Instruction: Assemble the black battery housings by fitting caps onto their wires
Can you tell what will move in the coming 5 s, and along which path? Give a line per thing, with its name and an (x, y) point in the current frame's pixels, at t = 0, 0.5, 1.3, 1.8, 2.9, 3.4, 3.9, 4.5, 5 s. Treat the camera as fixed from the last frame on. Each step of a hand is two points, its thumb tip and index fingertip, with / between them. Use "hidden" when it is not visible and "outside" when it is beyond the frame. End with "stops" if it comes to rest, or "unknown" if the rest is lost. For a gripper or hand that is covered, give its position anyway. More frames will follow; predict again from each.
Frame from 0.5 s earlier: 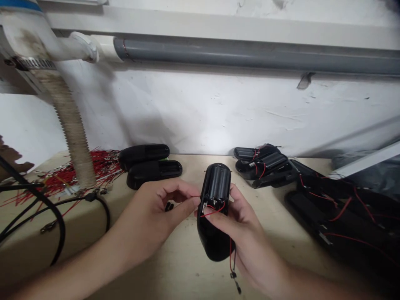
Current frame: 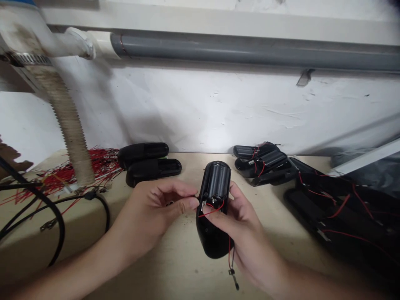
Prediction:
black battery housing with red wires: (214, 210) (213, 210) (212, 211) (215, 220) (217, 229) (207, 243) (207, 235) (205, 243) (207, 240)
left hand: (200, 202)/(203, 197) (202, 206)/(203, 197) (205, 208)/(214, 203) (208, 217)/(213, 202) outside/(216, 183) outside/(215, 198) outside/(219, 198) outside/(213, 198) unknown
right hand: (203, 205)/(209, 188) (203, 204)/(209, 189) (202, 206)/(205, 187) (202, 227)/(201, 189) (187, 248)/(193, 198) outside/(182, 203) outside/(183, 213) outside/(170, 235) unknown

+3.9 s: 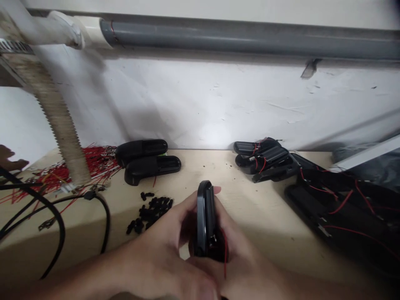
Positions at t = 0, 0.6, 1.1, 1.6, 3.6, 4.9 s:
black battery housing with red wires: (208, 233) (206, 242) (208, 238) (210, 235) (205, 152) (205, 152)
black battery housing with red wires: (274, 172) (274, 172) (274, 172) (274, 172) (278, 169) (214, 215)
right hand: outside/(183, 211) outside/(170, 234) unknown

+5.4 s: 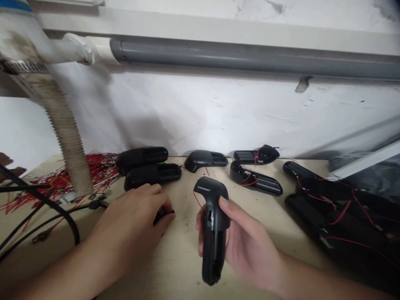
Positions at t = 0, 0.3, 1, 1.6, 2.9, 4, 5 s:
black battery housing with red wires: (214, 227) (214, 226) (217, 273) (200, 261) (219, 237) (222, 237) (220, 241)
small black cap: (172, 212) (180, 210) hidden hidden (188, 215) hidden (185, 220)
left hand: (169, 209)/(166, 219) (182, 210)/(177, 222) (205, 233)/(199, 245) (194, 213)/(188, 237) (199, 223)/(197, 210) (187, 221)/(198, 219) (190, 223)/(201, 222)
right hand: (220, 197)/(200, 198) (222, 194)/(202, 200) (231, 280)/(219, 252) (222, 268)/(236, 215) (202, 230)/(210, 197) (205, 229)/(212, 195) (203, 230)/(211, 194)

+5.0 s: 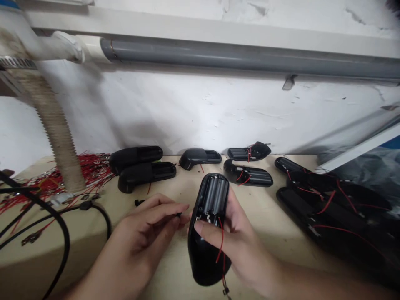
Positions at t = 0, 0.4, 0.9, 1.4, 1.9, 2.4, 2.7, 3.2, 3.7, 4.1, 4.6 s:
black battery housing with red wires: (209, 228) (211, 230) (209, 231) (206, 234) (210, 234) (209, 237) (209, 237) (208, 235) (207, 235) (207, 236) (207, 239)
small black cap: (179, 215) (180, 216) (185, 221) (187, 224) (189, 229) (189, 229) (189, 229) (187, 229) (187, 228) (186, 228) (188, 231)
left hand: (184, 217)/(195, 216) (190, 224)/(189, 219) (192, 230)/(186, 220) (189, 231)/(185, 223) (198, 238)/(200, 207) (198, 244)/(190, 226) (199, 244)/(192, 226) (198, 239)/(190, 222) (192, 242)/(187, 224) (192, 234)/(186, 234) (191, 237)/(180, 241)
right hand: (196, 222)/(204, 189) (198, 223)/(205, 192) (194, 226)/(204, 191) (193, 228)/(202, 198) (194, 228)/(206, 194) (193, 231)/(205, 201) (192, 230)/(203, 199) (191, 228)/(205, 196) (191, 230)/(204, 198) (191, 234)/(203, 202) (191, 241)/(201, 207)

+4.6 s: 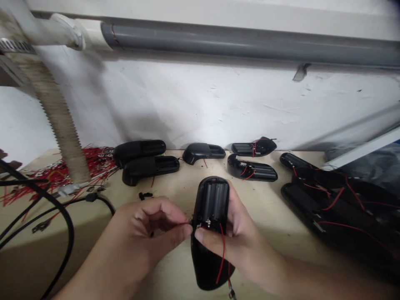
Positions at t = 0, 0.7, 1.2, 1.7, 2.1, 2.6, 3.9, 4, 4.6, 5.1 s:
black battery housing with red wires: (211, 232) (212, 249) (202, 247) (205, 249) (205, 247) (209, 240) (211, 238) (211, 237) (200, 226) (195, 217)
left hand: (196, 229)/(184, 233) (201, 280)/(217, 227) (199, 258)/(206, 206) (219, 290)/(220, 229) (205, 275)/(221, 225) (212, 277)/(207, 204) (213, 292)/(209, 209) (211, 298)/(207, 209) (193, 223)/(201, 194) (182, 208)/(203, 192)
right hand: (196, 233)/(205, 200) (218, 291)/(193, 204) (199, 285)/(193, 204) outside/(172, 208) outside/(184, 190) (192, 248)/(186, 199) (173, 287)/(179, 209) (176, 285)/(184, 209) (206, 216)/(206, 184) (196, 216)/(212, 179)

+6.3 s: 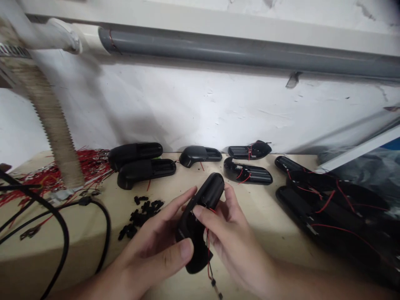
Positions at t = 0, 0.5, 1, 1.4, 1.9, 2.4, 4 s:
black battery housing with red wires: (198, 222) (195, 212) (180, 169) (188, 167) (200, 173) (207, 173) (207, 173)
black battery housing with red wires: (248, 172) (248, 172) (248, 172) (248, 172) (248, 172) (248, 172) (211, 215)
left hand: (190, 235)/(196, 190) (185, 226)/(189, 189) (165, 160)/(174, 156) (192, 172)/(194, 152) (193, 187)/(203, 157) (214, 178)/(221, 151) (157, 193)/(167, 195)
right hand: (196, 205)/(210, 186) (200, 207)/(212, 183) (201, 214)/(213, 183) (195, 247)/(187, 257) (197, 255)/(187, 263) (197, 252)/(184, 265) (201, 209)/(208, 189)

